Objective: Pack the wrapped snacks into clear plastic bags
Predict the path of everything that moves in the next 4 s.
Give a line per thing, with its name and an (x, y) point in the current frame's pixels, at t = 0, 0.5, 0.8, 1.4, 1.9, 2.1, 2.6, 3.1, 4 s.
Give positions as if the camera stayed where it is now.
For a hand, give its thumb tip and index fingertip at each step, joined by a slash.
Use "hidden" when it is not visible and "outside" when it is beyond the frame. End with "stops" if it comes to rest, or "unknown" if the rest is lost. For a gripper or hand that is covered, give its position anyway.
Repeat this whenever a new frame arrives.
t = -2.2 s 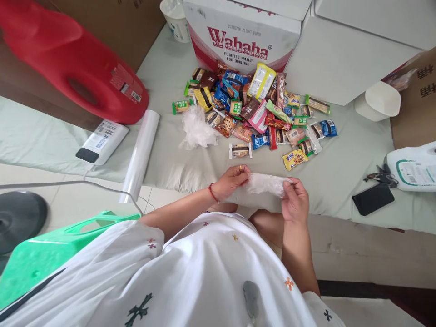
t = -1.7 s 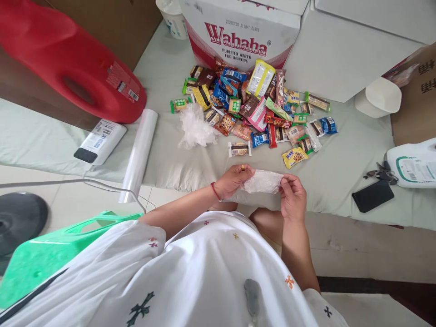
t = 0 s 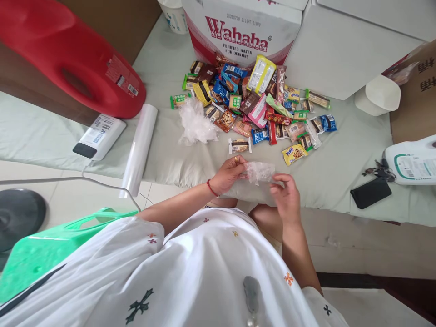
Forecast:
clear plastic wrap: (260, 172) (260, 176) (262, 179) (260, 177) (268, 178) (261, 189) (273, 175) (263, 183) (258, 189)
left hand: (251, 168)/(244, 168) (256, 171)/(250, 165) (255, 172)/(250, 177) (264, 187)/(254, 182) (256, 176)/(251, 180) (254, 174)/(250, 184) (251, 159)/(245, 162) (265, 165)/(269, 175) (271, 180)/(265, 171)
right hand: (269, 186)/(273, 179) (274, 176)/(272, 178) (290, 177)/(291, 179) (264, 181)/(263, 181) (299, 186)/(295, 173) (273, 175)/(274, 171) (303, 181)/(302, 183) (322, 184)/(320, 180) (281, 170)/(277, 170)

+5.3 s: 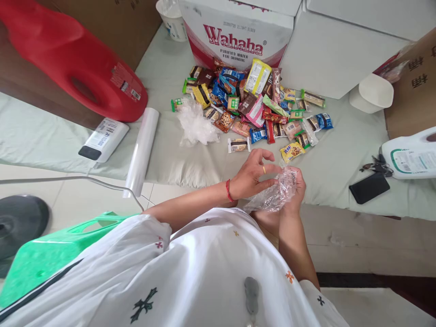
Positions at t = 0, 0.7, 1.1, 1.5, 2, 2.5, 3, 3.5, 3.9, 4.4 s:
clear plastic wrap: (274, 193) (290, 188) (291, 168) (284, 153) (262, 182) (261, 179) (261, 170) (252, 172) (256, 172) (258, 173)
left hand: (280, 181)/(283, 173) (273, 178)/(268, 178) (264, 145)/(256, 145) (244, 138)/(241, 136) (240, 176)/(246, 170) (257, 167)/(252, 171) (232, 141)/(228, 151) (234, 148)/(232, 157) (245, 171)/(252, 165) (246, 167)/(247, 153)
right hand: (281, 173)/(280, 174) (294, 182)/(295, 182) (312, 166)/(310, 170) (331, 162)/(337, 163) (284, 193)/(282, 195) (266, 166)/(266, 166) (296, 169)/(299, 173) (275, 170)/(267, 167) (248, 166)/(245, 151) (274, 180)/(275, 169)

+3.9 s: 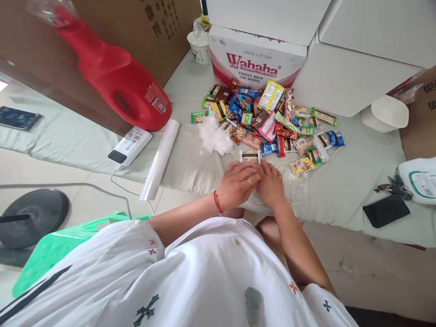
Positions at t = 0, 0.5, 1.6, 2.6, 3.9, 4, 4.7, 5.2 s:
clear plastic wrap: (266, 186) (267, 187) (266, 187) (266, 192) (263, 197) (262, 197) (265, 183) (266, 174)
red snack bar: (281, 145) (281, 145) (294, 129) (267, 180) (264, 186) (265, 188) (264, 185) (258, 176)
green and red snack bar: (287, 123) (287, 123) hidden (285, 142) (270, 179) (270, 180) (265, 180) (265, 171)
left hand: (256, 184)/(262, 179) (256, 180)/(258, 167) (257, 184)/(257, 162) (257, 182)/(258, 163) (245, 196)/(253, 189) (247, 195)/(252, 190) (249, 177)/(246, 182) (245, 172)/(245, 171)
right hand: (258, 179)/(255, 164) (284, 195)/(285, 184) (290, 142)/(293, 140) (287, 152)/(287, 143) (275, 213)/(277, 199) (275, 215)/(274, 205) (279, 179)/(282, 186) (260, 184)/(257, 174)

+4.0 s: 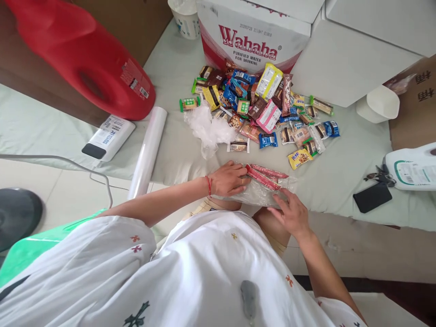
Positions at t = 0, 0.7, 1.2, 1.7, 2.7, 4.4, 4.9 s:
clear plastic wrap: (260, 189) (262, 175) (263, 166) (269, 171) (272, 169) (271, 177) (322, 142)
red snack bar: (263, 180) (262, 177) (256, 168) (269, 173) (272, 171) (268, 179) (321, 143)
green and red snack bar: (269, 172) (264, 172) (263, 163) (270, 168) (274, 167) (274, 174) (325, 139)
left hand: (246, 188)/(250, 182) (247, 169)/(243, 174) (242, 164)/(242, 163) (256, 167)/(257, 168) (264, 171)/(264, 168) (273, 162)/(271, 165) (228, 172)/(228, 168)
right hand: (272, 206)/(272, 196) (276, 170)/(279, 177) (259, 176)/(255, 166) (287, 176)/(284, 166) (255, 187)/(260, 171) (276, 183)/(276, 180) unknown

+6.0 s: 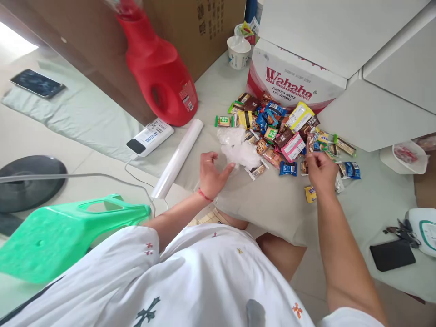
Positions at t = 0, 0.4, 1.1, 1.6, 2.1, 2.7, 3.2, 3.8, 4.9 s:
clear plastic wrap: (232, 154) (214, 165) (211, 179) (276, 195) (290, 205) (276, 220) (277, 209) (280, 211) (276, 212)
left hand: (231, 166)/(220, 161) (217, 170)/(212, 169) (214, 186)/(210, 182) (267, 199)/(263, 192) (263, 195)/(264, 191) (254, 202)/(247, 196) (264, 176)/(261, 178) (260, 187)/(266, 188) (260, 180)/(264, 170)
right hand: (307, 155)/(306, 154) (268, 185)/(263, 183) (254, 156)/(258, 137) (294, 194)/(282, 191) (325, 200)/(323, 203) (323, 203)/(319, 206) (322, 194)/(316, 197) (313, 172)/(314, 174) (296, 181)/(292, 172)

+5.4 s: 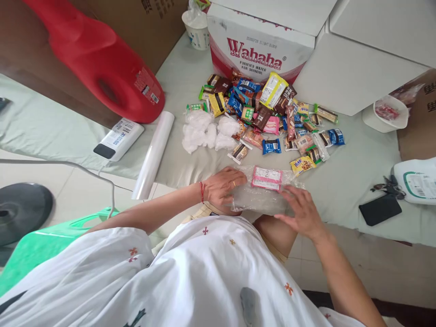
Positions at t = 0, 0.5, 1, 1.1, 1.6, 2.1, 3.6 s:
clear plastic wrap: (262, 193) (262, 173) (269, 172) (275, 169) (274, 173) (265, 173) (259, 171)
pink and white snack packet: (266, 178) (263, 172) (259, 173) (266, 170) (271, 174) (265, 173) (259, 171)
right hand: (283, 206)/(278, 193) (279, 165)/(279, 160) (258, 182)/(253, 174) (259, 182)/(254, 176) (286, 170)/(293, 168) (264, 185)/(263, 170) (266, 173)/(260, 167)

